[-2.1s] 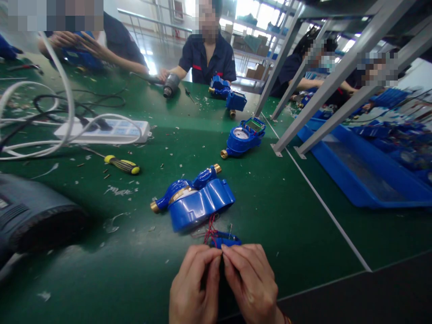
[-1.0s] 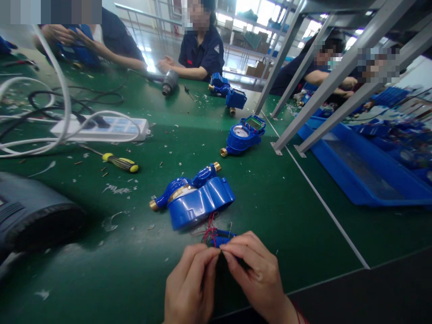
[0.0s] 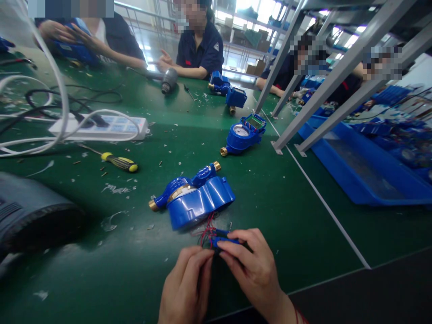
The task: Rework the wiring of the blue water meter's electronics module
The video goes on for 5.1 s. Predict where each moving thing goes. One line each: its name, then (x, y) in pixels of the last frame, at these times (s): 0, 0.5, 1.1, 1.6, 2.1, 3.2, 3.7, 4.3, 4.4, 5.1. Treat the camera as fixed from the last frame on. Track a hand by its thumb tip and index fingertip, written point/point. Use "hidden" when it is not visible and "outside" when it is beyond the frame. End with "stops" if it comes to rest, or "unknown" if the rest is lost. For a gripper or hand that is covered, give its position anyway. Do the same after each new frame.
left hand: (206, 262)/(213, 255) (203, 260)/(209, 254) (205, 255)/(210, 254) (205, 261)/(212, 254) (211, 269)/(217, 259) (208, 254)/(210, 248) (202, 253)/(207, 249) (201, 248)/(200, 250) (200, 251)/(202, 250) (204, 262)/(209, 253)
right hand: (230, 249)/(224, 243) (218, 252)/(215, 250) (222, 249)/(219, 250) (223, 252)/(219, 253) (228, 254)/(222, 260) (223, 253)/(218, 253) (214, 244)/(205, 234) (214, 241)/(209, 240) (216, 242)/(210, 236) (218, 249)/(213, 250)

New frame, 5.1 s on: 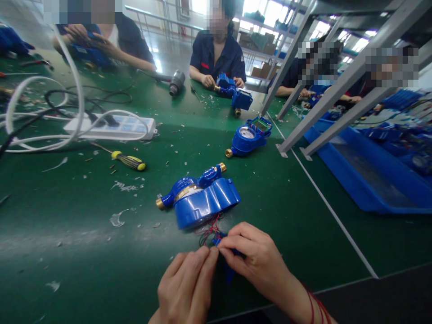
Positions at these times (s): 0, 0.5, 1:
blue electronics module with wires: (223, 245) (226, 248) (231, 250)
left hand: (209, 261)/(215, 254) (206, 251)/(208, 248) (214, 253)/(220, 245)
right hand: (224, 250)/(219, 250) (238, 234)/(237, 242) (231, 261)/(231, 248)

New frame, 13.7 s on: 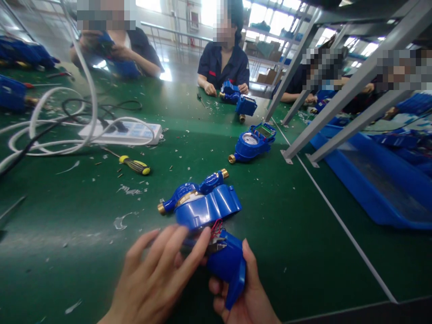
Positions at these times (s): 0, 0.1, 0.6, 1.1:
blue electronics module with wires: (227, 261) (228, 263) (233, 257) (243, 244)
blue water meter body with brass fittings: (204, 203) (204, 203) (212, 198) (213, 201)
blue-handled wire cutters: (201, 244) (203, 243) (215, 237) (225, 231)
left hand: (184, 254)/(206, 235) (186, 249)/(210, 232) (198, 216)/(223, 216) (199, 228)/(228, 218)
right hand: (239, 240)/(209, 253) (240, 238)/(209, 254) (244, 228)/(216, 262) (246, 256)/(229, 243)

